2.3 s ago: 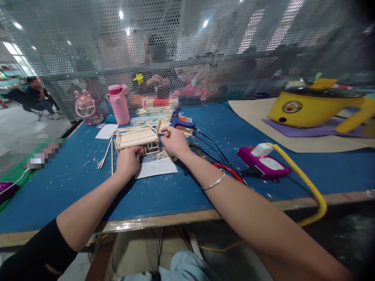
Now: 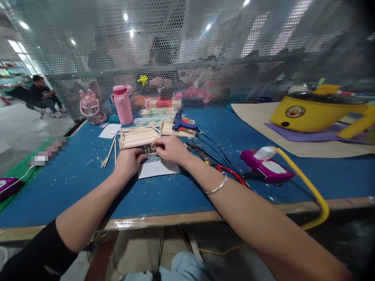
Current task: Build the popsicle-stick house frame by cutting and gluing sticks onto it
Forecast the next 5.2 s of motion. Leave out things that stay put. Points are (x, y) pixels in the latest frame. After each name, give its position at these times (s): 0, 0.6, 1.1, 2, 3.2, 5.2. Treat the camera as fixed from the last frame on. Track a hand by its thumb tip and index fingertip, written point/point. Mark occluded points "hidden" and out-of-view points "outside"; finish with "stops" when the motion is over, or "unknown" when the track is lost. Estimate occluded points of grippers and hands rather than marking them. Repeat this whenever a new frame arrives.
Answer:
right hand: (158, 148)/(152, 148) (153, 153)/(145, 150) (153, 153)/(143, 150) (153, 153)/(144, 150) (156, 148)/(146, 144) (143, 151)/(120, 141)

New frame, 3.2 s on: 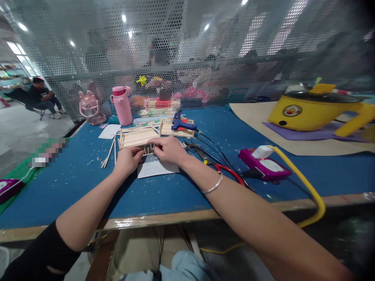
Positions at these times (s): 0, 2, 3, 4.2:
right hand: (155, 148)/(146, 144) (143, 151)/(120, 142) (158, 152)/(147, 146) (158, 155)/(146, 149)

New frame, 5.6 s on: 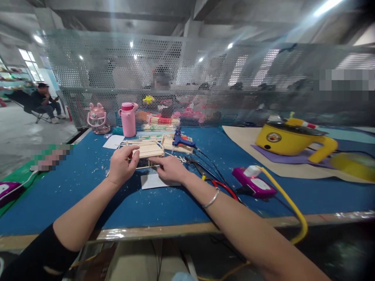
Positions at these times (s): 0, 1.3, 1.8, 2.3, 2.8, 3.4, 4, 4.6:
left hand: (137, 152)/(139, 149) (147, 168)/(147, 168) (145, 168)/(147, 169) (148, 167)/(147, 168) (149, 166)/(148, 167) (149, 165)/(148, 166) (149, 166)/(149, 167) (121, 146)/(120, 146)
right hand: (159, 168)/(149, 159) (160, 166)/(151, 158) (159, 166)/(151, 160) (158, 164)/(150, 158) (158, 165)/(149, 160) (157, 167)/(148, 163) (158, 165)/(150, 161) (179, 164)/(178, 165)

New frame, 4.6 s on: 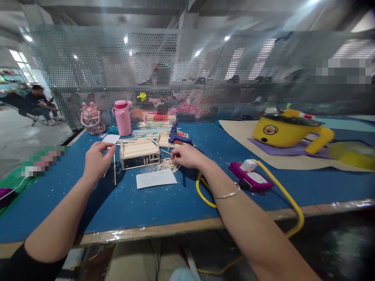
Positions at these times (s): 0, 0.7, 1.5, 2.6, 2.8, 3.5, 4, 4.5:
left hand: (114, 146)/(114, 146) (124, 148)/(125, 148) (132, 170)/(123, 181) (141, 159)/(143, 163) stops
right hand: (175, 161)/(174, 162) (166, 152)/(166, 154) (171, 147)/(171, 149) (162, 150)/(160, 146) (162, 155)/(160, 150) (162, 157)/(160, 156) (157, 159)/(152, 158) (154, 161)/(147, 157)

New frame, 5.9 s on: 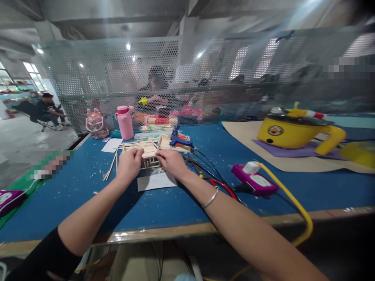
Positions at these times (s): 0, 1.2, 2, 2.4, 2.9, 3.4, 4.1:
left hand: (143, 150)/(145, 159) (140, 162)/(143, 166) stops
right hand: (156, 157)/(153, 158) (161, 153)/(158, 145) (160, 160)/(157, 156) (163, 157)/(160, 151) (157, 163)/(150, 161) (156, 165)/(147, 162) (155, 166)/(147, 163)

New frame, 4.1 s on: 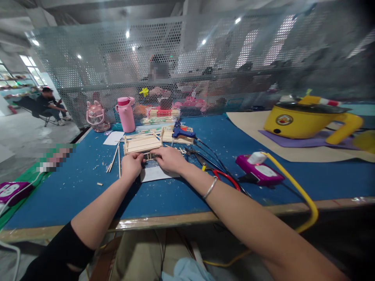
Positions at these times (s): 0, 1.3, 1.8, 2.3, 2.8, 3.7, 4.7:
right hand: (158, 158)/(150, 155) (156, 158)/(151, 155) (156, 158)/(151, 154) (157, 158)/(151, 155) (157, 158)/(150, 153) (165, 150)/(162, 146) (159, 157)/(151, 153)

